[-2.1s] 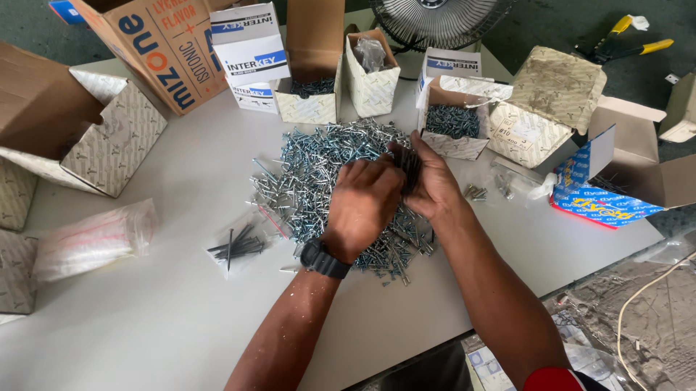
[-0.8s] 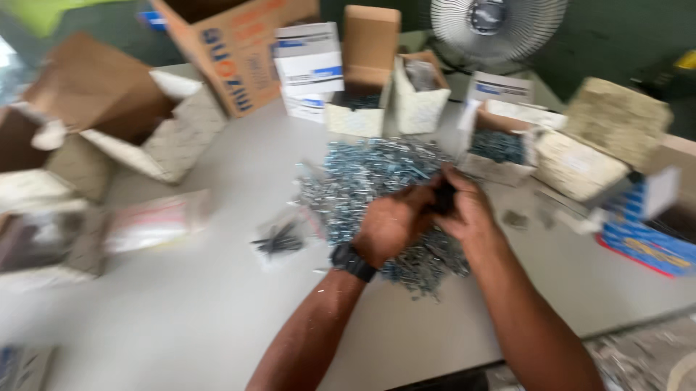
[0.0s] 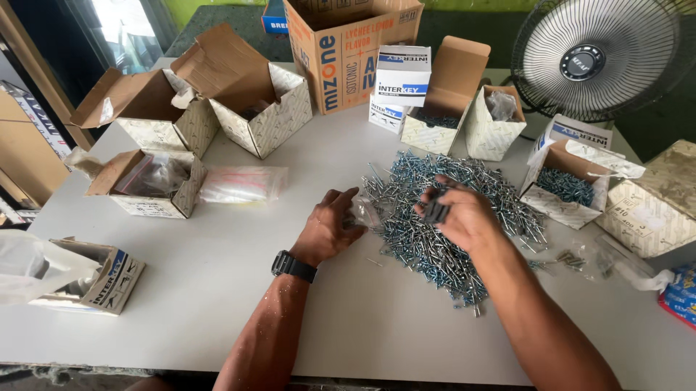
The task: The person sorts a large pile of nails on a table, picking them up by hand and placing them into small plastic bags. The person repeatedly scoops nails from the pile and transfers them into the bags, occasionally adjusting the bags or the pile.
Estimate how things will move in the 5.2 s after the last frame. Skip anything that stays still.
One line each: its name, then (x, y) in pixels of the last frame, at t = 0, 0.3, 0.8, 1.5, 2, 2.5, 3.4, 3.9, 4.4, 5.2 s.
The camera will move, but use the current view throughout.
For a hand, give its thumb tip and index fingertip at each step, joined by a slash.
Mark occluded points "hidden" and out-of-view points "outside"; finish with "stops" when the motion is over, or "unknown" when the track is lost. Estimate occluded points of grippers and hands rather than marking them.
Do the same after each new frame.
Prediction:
small clear zip bag of nails: (363, 213) (364, 209) (368, 212) (366, 219) (366, 221) (365, 229) (357, 221) (353, 221) (360, 212) (351, 212)
bunch of long dark nails: (436, 206) (392, 195) (383, 193) (375, 199) (376, 201) (380, 205) (370, 194) (367, 196) (368, 191) (357, 192)
left hand: (362, 231)/(358, 190) (365, 226)/(356, 186) (366, 225)/(366, 191) (363, 210)/(354, 191) (366, 215)/(361, 192) (369, 217)/(366, 195) (356, 202)/(348, 185) (349, 197)/(340, 185) (354, 199)/(349, 186) (343, 193)/(341, 188)
right hand: (440, 202)/(440, 177) (395, 187)/(399, 166) (383, 190)/(389, 166) (371, 200)/(375, 178) (374, 203)/(373, 182) (382, 206)/(378, 185) (372, 201)/(377, 179) (374, 217)/(369, 175) (381, 203)/(366, 172) (380, 193)/(378, 132)

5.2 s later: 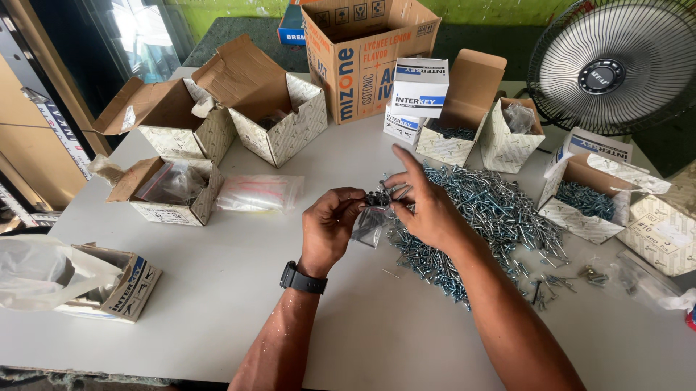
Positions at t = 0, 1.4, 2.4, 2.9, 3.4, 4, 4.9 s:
small clear zip bag of nails: (371, 223) (375, 216) (376, 222) (376, 222) (373, 220) (380, 217) (387, 223)
bunch of long dark nails: (376, 202) (375, 212) (375, 219) (375, 221) (372, 221) (378, 220) (385, 225)
left hand: (362, 203)/(360, 198) (367, 222)/(358, 188) (364, 203)/(360, 207) (366, 203)/(363, 206) (368, 206)/(362, 199) (381, 240)/(371, 201) (400, 248)/(379, 210)
right hand: (400, 203)/(399, 143) (399, 195)/(404, 147) (399, 189)/(389, 165) (388, 200)/(377, 183) (391, 215)/(378, 187) (393, 198)/(376, 173) (393, 216)/(390, 207)

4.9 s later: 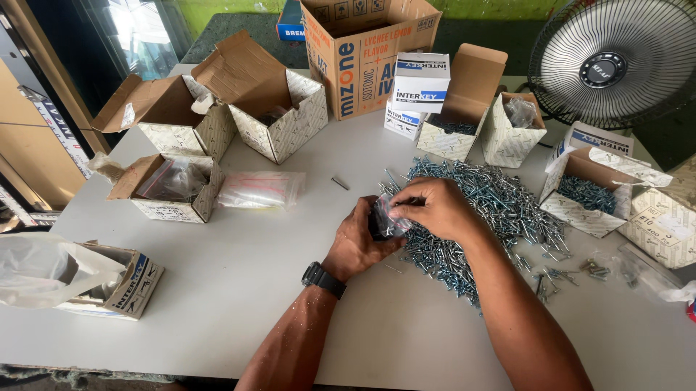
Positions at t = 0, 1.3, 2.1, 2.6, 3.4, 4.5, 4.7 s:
small clear zip bag of nails: (388, 218) (381, 215) (372, 205) (340, 199) (328, 198) (362, 202) (365, 205)
bunch of long dark nails: (386, 219) (378, 216) (372, 206) (339, 200) (327, 196) (361, 204) (365, 208)
single long dark nail: (340, 182) (340, 182) (340, 182) (350, 179) (364, 174) hidden hidden
left hand: (401, 243)/(380, 205) (368, 201)/(364, 195) (355, 195)/(358, 192) (365, 212)/(338, 184) (359, 204)/(322, 177) (379, 226)/(353, 186) (362, 201)/(356, 192)
right hand: (395, 210)/(391, 202) (396, 218)/(389, 205) (384, 201)/(381, 198) (354, 204)/(351, 206) (365, 184)/(353, 167) (371, 188)/(371, 190) (381, 187)/(376, 185)

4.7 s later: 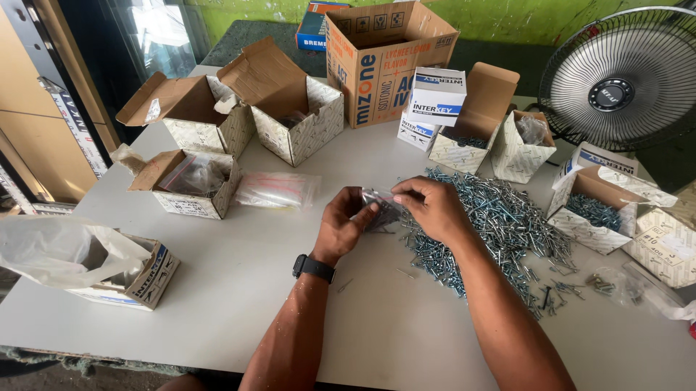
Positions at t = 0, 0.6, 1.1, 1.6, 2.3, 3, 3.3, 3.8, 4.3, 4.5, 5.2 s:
small clear zip bag of nails: (382, 211) (382, 216) (380, 215) (381, 214) (379, 210) (384, 197) (383, 189) (357, 143) (310, 94) (301, 90) (299, 119)
bunch of long dark nails: (382, 213) (382, 218) (380, 217) (381, 215) (378, 210) (383, 197) (382, 188) (356, 143) (309, 92) (300, 88) hidden
left hand: (378, 207)/(372, 197) (377, 202)/(375, 201) (371, 199)/(371, 201) (368, 196)/(368, 199) (364, 192)/(366, 196) (377, 207)/(376, 206) (369, 195)/(368, 194) (332, 186)/(349, 196) stops
right hand: (399, 194)/(394, 191) (391, 202)/(389, 198) (392, 202)/(392, 199) (401, 198)/(400, 198) (380, 219)/(379, 201) (385, 203)/(387, 195) (381, 195)/(384, 186) (355, 143)/(364, 144) (305, 83)/(316, 89) (300, 88)/(316, 69) (360, 179)/(368, 160)

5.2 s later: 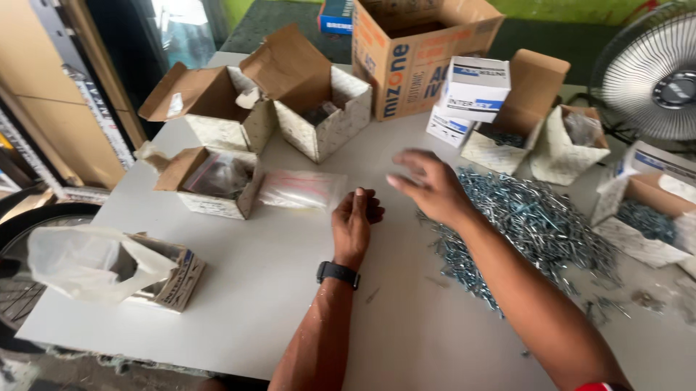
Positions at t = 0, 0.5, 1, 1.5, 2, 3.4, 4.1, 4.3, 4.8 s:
left hand: (360, 189)/(374, 195) (371, 194)/(377, 196) (380, 198)/(382, 199) (387, 202)/(387, 201) (388, 203)/(387, 201) (389, 204)/(388, 202) (394, 205)/(394, 205) stops
right hand: (388, 180)/(396, 159) (501, 247)/(502, 230) (546, 236)/(545, 231) (466, 249)/(465, 241) (460, 256)/(456, 248) (502, 245)/(506, 231) (559, 243)/(560, 222) (575, 253)/(567, 243) (579, 242)/(572, 232)

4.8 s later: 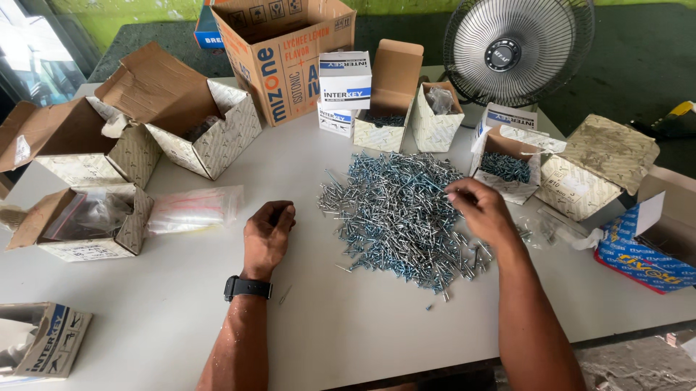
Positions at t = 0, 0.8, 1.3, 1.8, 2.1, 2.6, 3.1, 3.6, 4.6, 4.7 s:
right hand: (454, 200)/(447, 193) (457, 197)/(462, 194) (450, 213)/(455, 209) (490, 169)/(484, 182) (457, 203)/(457, 210) (462, 269)/(472, 267) (485, 196)/(482, 203) (470, 214)/(477, 212) (477, 228)/(479, 221) (480, 227)/(479, 215)

